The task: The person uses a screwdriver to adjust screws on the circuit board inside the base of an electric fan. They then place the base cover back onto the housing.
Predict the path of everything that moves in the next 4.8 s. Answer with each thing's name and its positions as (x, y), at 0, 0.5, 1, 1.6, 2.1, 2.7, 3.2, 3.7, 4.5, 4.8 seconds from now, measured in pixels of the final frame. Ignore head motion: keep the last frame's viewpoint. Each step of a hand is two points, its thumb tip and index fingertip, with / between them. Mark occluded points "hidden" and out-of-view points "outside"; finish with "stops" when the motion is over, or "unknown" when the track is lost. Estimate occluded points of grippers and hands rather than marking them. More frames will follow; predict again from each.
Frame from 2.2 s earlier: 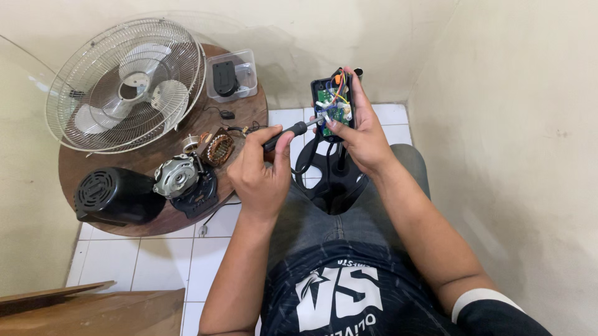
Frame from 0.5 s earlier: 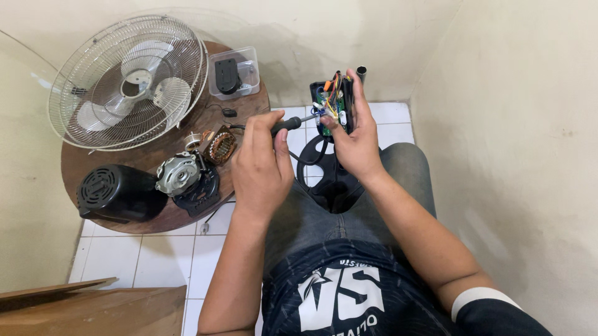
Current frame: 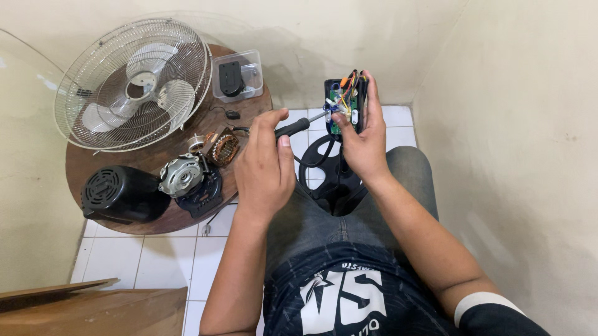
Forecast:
left hand: (283, 130)/(280, 117) (279, 126)/(282, 123) (285, 133)/(286, 117) (282, 120)/(286, 103) (291, 117)/(296, 105) (292, 117)/(280, 116) (288, 116)/(273, 139) (282, 119)/(273, 141) stops

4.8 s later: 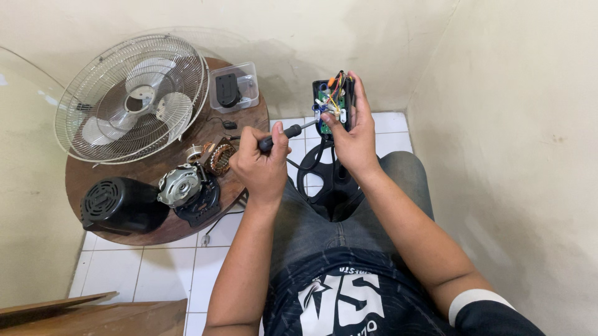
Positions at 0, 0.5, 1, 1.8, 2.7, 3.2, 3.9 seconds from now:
black-handled screwdriver: (291, 133) (297, 127) (303, 129) (300, 127) (300, 127) (308, 129) (299, 130)
left hand: (281, 124)/(273, 144) (294, 123)/(280, 123) (298, 136)/(294, 130) (298, 128)/(290, 124) (298, 130)/(290, 123) (310, 133)/(304, 124) (305, 135)/(291, 127)

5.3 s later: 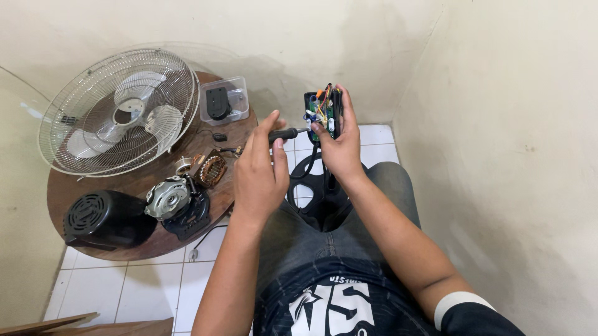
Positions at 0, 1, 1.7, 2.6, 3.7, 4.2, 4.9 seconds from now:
black fan housing with circuit board: (323, 115) (324, 114) (321, 113) (318, 115) (316, 119) (312, 119) (311, 117)
left hand: (279, 140)/(274, 114) (273, 137)/(274, 123) (270, 136)/(266, 132) (274, 143)/(266, 134) (278, 140)/(272, 136) (273, 137)/(266, 134) (267, 136)/(262, 134)
right hand: (314, 126)/(339, 86) (314, 125)/(340, 83) (313, 125)/(339, 83) (308, 126)/(333, 84) (311, 132)/(324, 94) (328, 139)/(326, 92) (315, 143)/(324, 88)

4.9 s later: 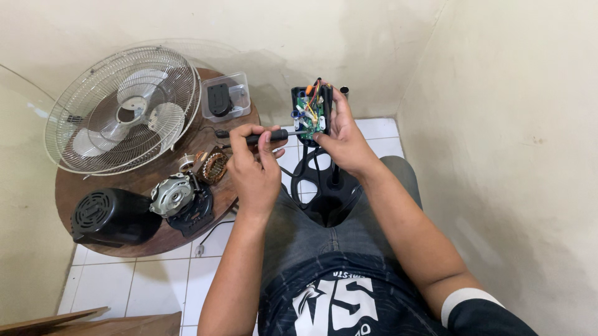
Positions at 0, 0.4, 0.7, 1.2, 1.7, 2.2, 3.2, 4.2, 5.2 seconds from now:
black-handled screwdriver: (278, 135) (287, 135) (293, 132) (291, 129) (290, 128) (297, 133) (290, 129) stops
black fan housing with circuit board: (311, 112) (323, 107) (318, 106) stops
left hand: (267, 133)/(262, 131) (276, 138)/(268, 134) (285, 136)/(275, 131) (283, 134)/(275, 129) (282, 131)/(274, 127) (287, 134)/(287, 128) (283, 140)/(273, 115) (281, 126)/(277, 118) (275, 129)/(257, 95)
right hand: (316, 139)/(325, 82) (318, 126)/(333, 85) stops

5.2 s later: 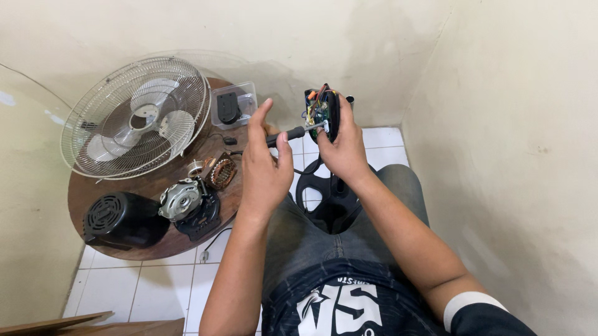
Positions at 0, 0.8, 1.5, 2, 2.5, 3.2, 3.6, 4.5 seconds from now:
black-handled screwdriver: (294, 133) (297, 138) (300, 138) (297, 138) (299, 139) (298, 145) (299, 144) (291, 142)
left hand: (282, 133)/(266, 101) (289, 132)/(290, 130) (294, 137)/(286, 148) (296, 139)/(287, 142) (299, 145)/(291, 142) (299, 146)/(293, 146) (305, 150)/(293, 151) (292, 150)/(282, 151)

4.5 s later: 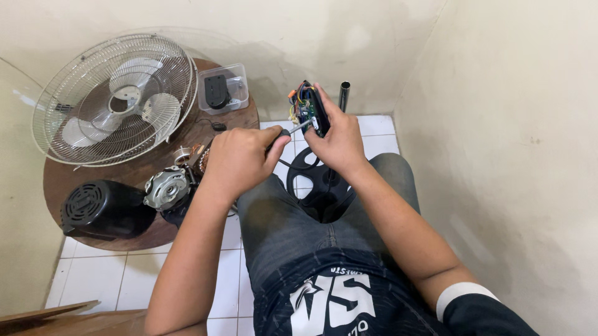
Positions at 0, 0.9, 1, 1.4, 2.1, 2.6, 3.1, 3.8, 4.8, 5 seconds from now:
black-handled screwdriver: (285, 133) (284, 146) (286, 146) (287, 143) (287, 144) (286, 140) (283, 133) (286, 133) (294, 125) (299, 124)
black fan housing with circuit board: (311, 110) (314, 106) (313, 107) (312, 106) (313, 107) (311, 110) (314, 105) (314, 105) (321, 98) (325, 96)
left hand: (286, 141)/(276, 143) (283, 151)/(279, 150) (286, 149)/(283, 147) (288, 147)/(284, 145) (285, 144)/(282, 147) (281, 147)/(288, 129) (284, 137)/(271, 130) (272, 125)/(275, 125) (289, 118)/(290, 110) (298, 128)/(294, 105)
right hand: (313, 130)/(317, 82) (312, 124)/(319, 79) (309, 126)/(320, 79) (306, 125)/(319, 78) (308, 125)/(321, 76) (313, 132)/(323, 83) (313, 126)/(327, 75) (311, 124)/(325, 75) (318, 114)/(332, 70) (322, 113)/(339, 68)

